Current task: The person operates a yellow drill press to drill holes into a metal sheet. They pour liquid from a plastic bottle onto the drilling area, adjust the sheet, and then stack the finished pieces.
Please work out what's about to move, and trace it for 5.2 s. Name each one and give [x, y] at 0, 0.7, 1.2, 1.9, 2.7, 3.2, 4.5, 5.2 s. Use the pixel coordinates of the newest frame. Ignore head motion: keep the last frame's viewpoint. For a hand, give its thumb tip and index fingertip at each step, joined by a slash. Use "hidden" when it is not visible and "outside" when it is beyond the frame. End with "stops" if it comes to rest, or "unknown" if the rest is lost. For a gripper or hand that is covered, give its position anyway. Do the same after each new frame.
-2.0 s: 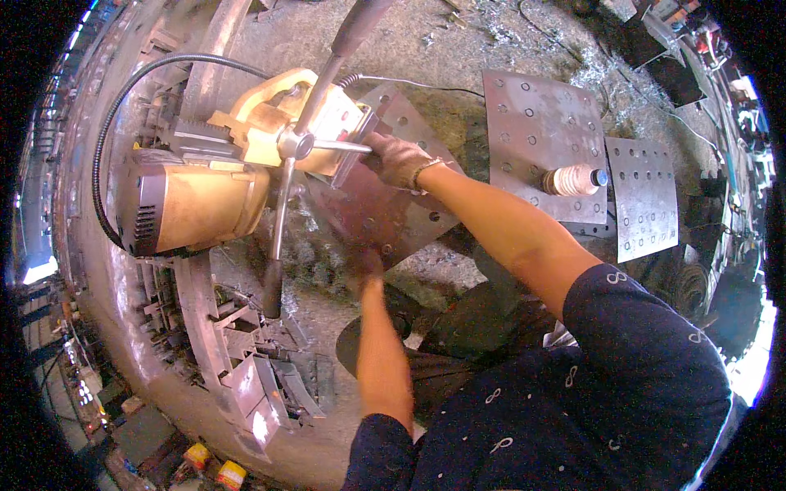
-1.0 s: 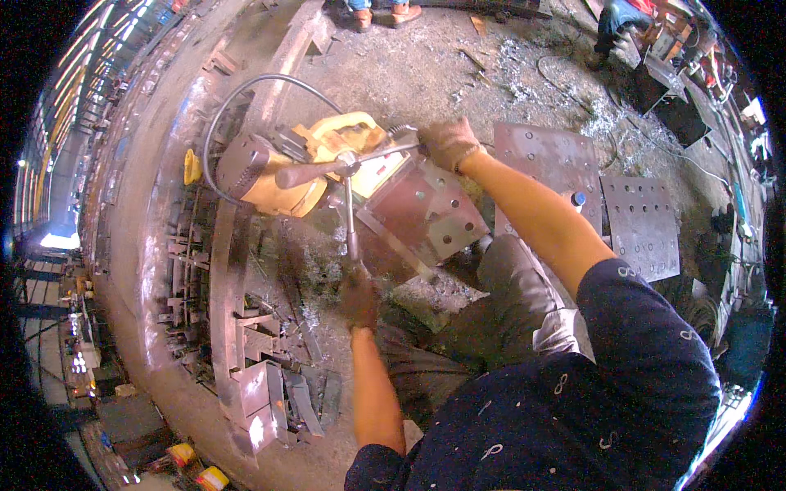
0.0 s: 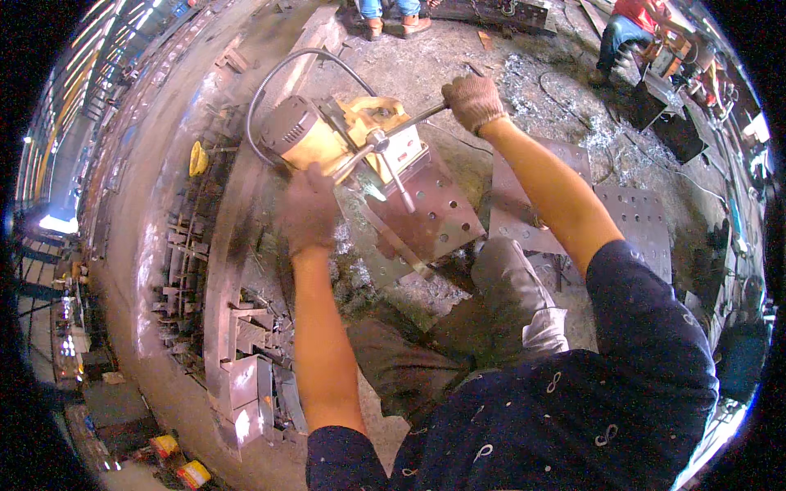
yellow magnetic drill press: [341, 137] [344, 140] [357, 139] [345, 145] [345, 145] [349, 142] [354, 129] [367, 137]
left hand: [324, 167]/[315, 183] [339, 180]/[331, 198] [302, 167]/[300, 166] [298, 167]/[296, 171] [298, 173]/[297, 178] [299, 171]/[297, 173] [306, 157]/[301, 159] [372, 160]/[343, 161]
right hand: [452, 98]/[454, 99] [447, 78]/[479, 54] [447, 124]/[448, 118] [447, 108]/[444, 100] [428, 101]/[439, 85] [419, 95]/[430, 105] [424, 106]/[436, 107] [535, 228]/[567, 214]

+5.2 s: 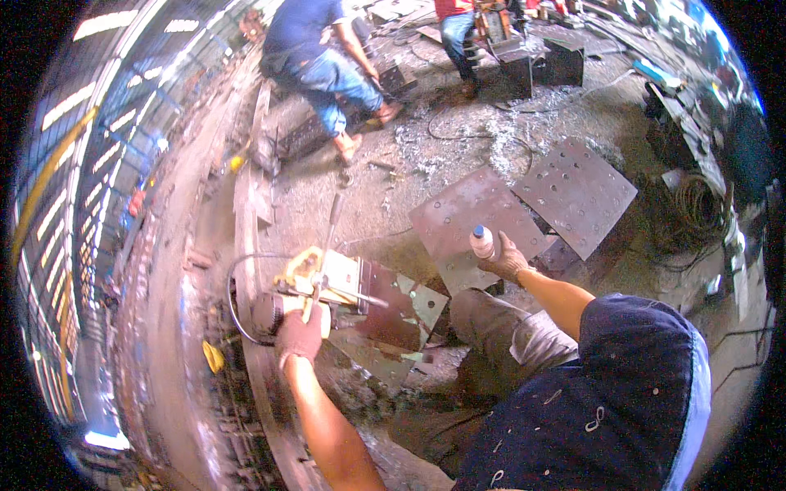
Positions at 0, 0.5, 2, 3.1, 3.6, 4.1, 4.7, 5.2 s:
yellow magnetic drill press: [307, 295] [311, 299] [314, 298] [317, 299] [314, 299] [320, 285] [320, 283] [313, 292]
plastic bottle with blue cap: [484, 245] [455, 242] [438, 357] [435, 353] [434, 356] [441, 346] [439, 343] [435, 350]
left hand: [317, 309]/[304, 318] [319, 332]/[314, 339] [307, 309]/[300, 320] [306, 311]/[302, 325] [304, 315]/[299, 326] [308, 306]/[305, 318] [308, 302]/[304, 314] [308, 313]/[304, 324]
right hand: [482, 266]/[504, 232] [443, 262]/[452, 241] [430, 366]/[442, 358] [432, 366]/[435, 360] [429, 369]/[434, 364] [431, 357]/[447, 358] [432, 355]/[438, 347] [433, 363]/[436, 353]

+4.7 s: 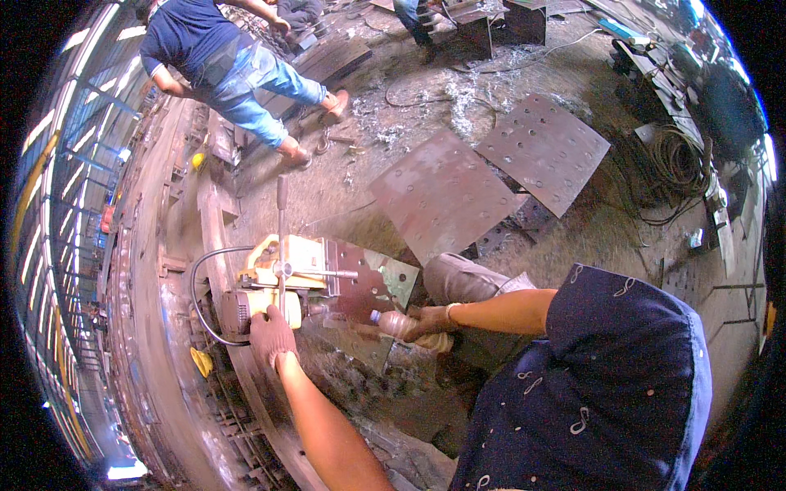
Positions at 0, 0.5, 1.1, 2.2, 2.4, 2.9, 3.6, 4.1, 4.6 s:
yellow magnetic drill press: [278, 285] [272, 296] [268, 307] [285, 298] [282, 312] [276, 303] [267, 304] [255, 325] [253, 318]
plastic bottle with blue cap: [408, 329] [407, 335] [413, 343] [398, 332] [390, 322] [426, 210] [430, 219] stops
left hand: [269, 307]/[268, 319] [270, 318]/[270, 330] [272, 323]/[271, 333] [274, 316]/[271, 328] [270, 322]/[269, 333] [272, 321]/[270, 331] [275, 325]/[272, 334] [328, 343]/[321, 346] [401, 344]/[407, 349]
right hand: [405, 340]/[410, 332] [407, 348]/[410, 338] [412, 351]/[416, 343] [402, 345]/[403, 331] [392, 330]/[393, 309] [416, 227]/[431, 202] [413, 246]/[421, 234] [304, 373]/[285, 372] [252, 236]/[236, 227]

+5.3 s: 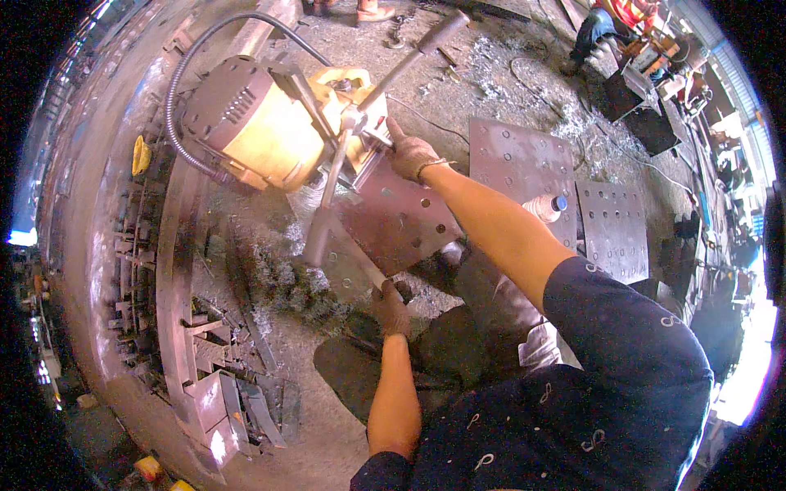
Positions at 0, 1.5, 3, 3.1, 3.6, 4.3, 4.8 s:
yellow magnetic drill press: [289, 123] [297, 134] [284, 134] [289, 130] [286, 132] [276, 139] [288, 133]
flat metal strip: [366, 263] [316, 289] [365, 238] [368, 236] [383, 226] [380, 239] [381, 223]
left hand: [391, 278]/[386, 279] [347, 277]/[347, 279] [379, 285]/[369, 289] [379, 296]/[367, 300] [394, 272]/[385, 270] [405, 281]/[396, 285] [400, 266]/[388, 269]
right hand: [393, 151]/[391, 119] [394, 149]/[379, 124] [392, 155]/[385, 137] stops

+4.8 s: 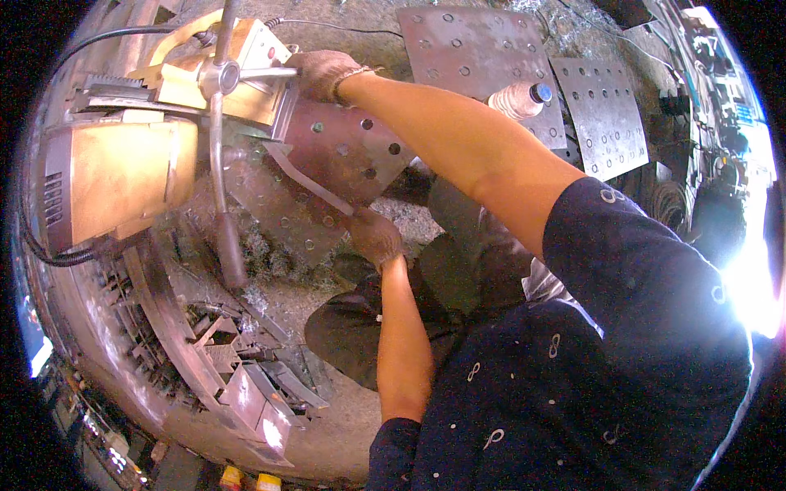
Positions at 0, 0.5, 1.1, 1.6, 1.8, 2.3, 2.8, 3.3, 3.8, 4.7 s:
yellow magnetic drill press: [172, 133] [169, 139] [178, 136] [160, 127] [152, 106] [156, 104] [147, 100] [135, 118] [161, 127] [165, 111]
flat metal strip: [308, 183] [311, 212] [314, 247] stops
left hand: [360, 208]/[349, 213] [270, 236]/[269, 243] [344, 253]/[336, 262] [54, 209]/[65, 186] [56, 175]/[72, 188] [88, 198]/[99, 213] [94, 189]/[94, 201] [106, 223]/[126, 226] [92, 191]/[72, 193] [104, 130]/[67, 129]
right hand: [299, 90]/[285, 76] [298, 88]/[281, 76] [304, 19]/[304, 13] [332, 38]/[336, 33] [341, 77]/[337, 66] outside outside outside [296, 49]/[288, 31] outside

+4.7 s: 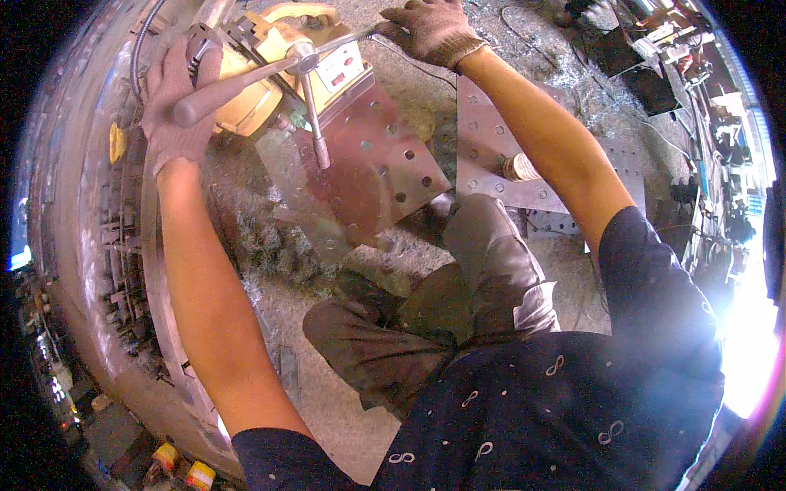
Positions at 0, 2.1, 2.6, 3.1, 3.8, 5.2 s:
yellow magnetic drill press: [270, 76] [255, 81] [252, 69] [253, 67] [254, 59] [239, 83]
plastic bottle with blue cap: [519, 168] [519, 168] [519, 168] [532, 165] [470, 150] [374, 210]
left hand: [215, 62]/[179, 41] [168, 87]/[153, 69] [228, 98]/[205, 120] [222, 101]/[204, 124] [226, 93]/[208, 119] [221, 108]/[205, 131]
right hand: [387, 28]/[391, 18] [351, 30]/[345, 34] [437, 142]/[440, 130] [504, 186]/[530, 167] [444, 175]/[447, 151] [369, 222]/[388, 195]

